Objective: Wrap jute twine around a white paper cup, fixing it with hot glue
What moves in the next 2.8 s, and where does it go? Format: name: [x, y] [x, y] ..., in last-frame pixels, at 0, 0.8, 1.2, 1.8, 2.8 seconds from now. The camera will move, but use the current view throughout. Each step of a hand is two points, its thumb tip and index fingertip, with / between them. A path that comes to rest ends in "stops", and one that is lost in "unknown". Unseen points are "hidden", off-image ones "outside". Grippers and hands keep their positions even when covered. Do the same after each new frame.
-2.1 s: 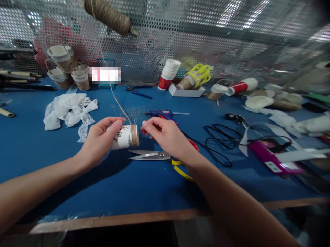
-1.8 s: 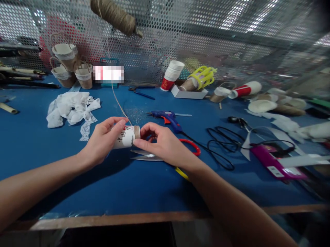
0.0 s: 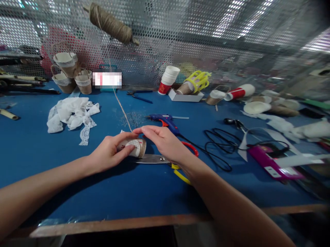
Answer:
blue hot glue gun: [165, 120] [165, 119] [176, 120] [172, 141] [172, 145]
left hand: [133, 146]/[138, 137] [127, 135]/[131, 136] stops
right hand: [142, 128]/[134, 132] [169, 127]/[169, 125] [169, 135]/[170, 136] [166, 147]/[172, 157] [172, 150]/[168, 155]

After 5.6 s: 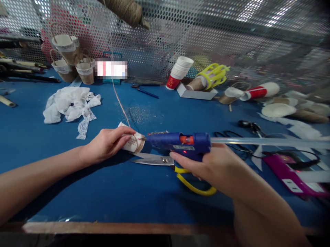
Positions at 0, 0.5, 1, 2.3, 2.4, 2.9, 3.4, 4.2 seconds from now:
blue hot glue gun: hidden hidden [181, 147] [175, 139] [175, 139] [182, 145] [178, 139] [181, 143]

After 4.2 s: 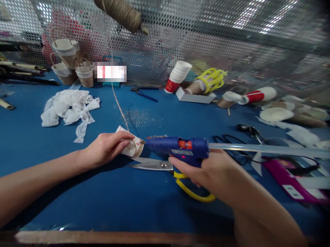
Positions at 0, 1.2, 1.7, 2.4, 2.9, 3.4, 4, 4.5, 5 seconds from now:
white paper cup with twine band: [132, 145] [132, 145] [132, 146] [132, 145] [131, 147] [132, 150] [135, 156] [135, 158] [133, 160]
blue hot glue gun: [180, 148] [176, 158] [179, 152] [175, 137] [169, 115] [170, 124] stops
spool of jute twine: [119, 13] [119, 13] [119, 13] [119, 13] [119, 13] [119, 13] outside outside outside
left hand: [127, 141]/[133, 139] [126, 139]/[131, 137] [127, 141]/[133, 138] [126, 141]/[133, 139] [126, 149]/[134, 144] [127, 152]/[135, 147] [126, 149]/[134, 145] [123, 158]/[134, 155] [123, 164]/[134, 162]
right hand: [178, 157]/[172, 158] [173, 165]/[173, 172] [177, 160]/[172, 162] [168, 148]/[180, 159] [169, 118]/[174, 126] [123, 125]/[123, 129] [148, 121]/[149, 125] [145, 129]/[146, 133] [137, 137]/[139, 142]

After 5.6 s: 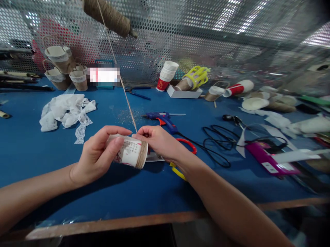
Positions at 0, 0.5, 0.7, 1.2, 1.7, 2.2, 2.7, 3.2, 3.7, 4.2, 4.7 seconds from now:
white paper cup with twine band: [129, 152] [131, 153] [132, 150] [135, 140] [130, 144] [130, 140] [131, 141] [130, 142] [126, 143] stops
left hand: [121, 140]/[128, 135] [120, 143]/[129, 137] [123, 151]/[134, 145] [128, 148]/[136, 131] [131, 143]/[135, 135] [131, 144]/[134, 135] [131, 145]/[134, 137] [133, 146]/[134, 133] [134, 145]/[134, 131] [134, 144]/[133, 133] [133, 143]/[131, 134]
right hand: [131, 135]/[138, 142] [131, 134]/[136, 141] [133, 133]/[138, 139] [140, 124]/[146, 132] [137, 129]/[142, 137] [141, 125]/[146, 133] [140, 128]/[145, 135] [140, 128]/[145, 135] [135, 134]/[141, 141] [133, 135]/[139, 141] [133, 135]/[138, 140]

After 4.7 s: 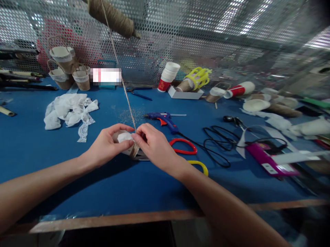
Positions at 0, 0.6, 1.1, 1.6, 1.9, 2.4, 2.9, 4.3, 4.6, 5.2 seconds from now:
white paper cup with twine band: [127, 143] [127, 141] [131, 148] [132, 152] [140, 180] [127, 143] [126, 139] stops
blue hot glue gun: [163, 118] [163, 118] [163, 118] [163, 118] [163, 118] [163, 117] [163, 117] hidden [165, 140] [165, 142]
spool of jute twine: [111, 17] [110, 17] [109, 10] [110, 0] [91, 0] [112, 23] stops
left hand: [135, 142]/[133, 133] [132, 139]/[129, 134] [137, 147]/[134, 141] [139, 152]/[136, 145] [146, 180]/[146, 168] [133, 143]/[131, 137] [131, 138]/[128, 133] [132, 135]/[129, 128] stops
right hand: [135, 134]/[139, 140] [156, 113]/[159, 117] [113, 68]/[119, 84] [121, 104]/[114, 109] [127, 145]/[121, 150] [142, 107]/[140, 108] [169, 125]/[169, 122] unknown

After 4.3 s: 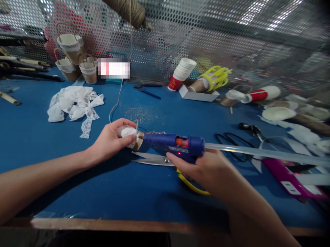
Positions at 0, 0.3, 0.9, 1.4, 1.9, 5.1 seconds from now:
left hand: [137, 136]/[135, 128] [138, 137]/[135, 129] [139, 136]/[135, 130] [138, 137]/[136, 129] [140, 136]/[136, 129] [139, 142]/[138, 134]

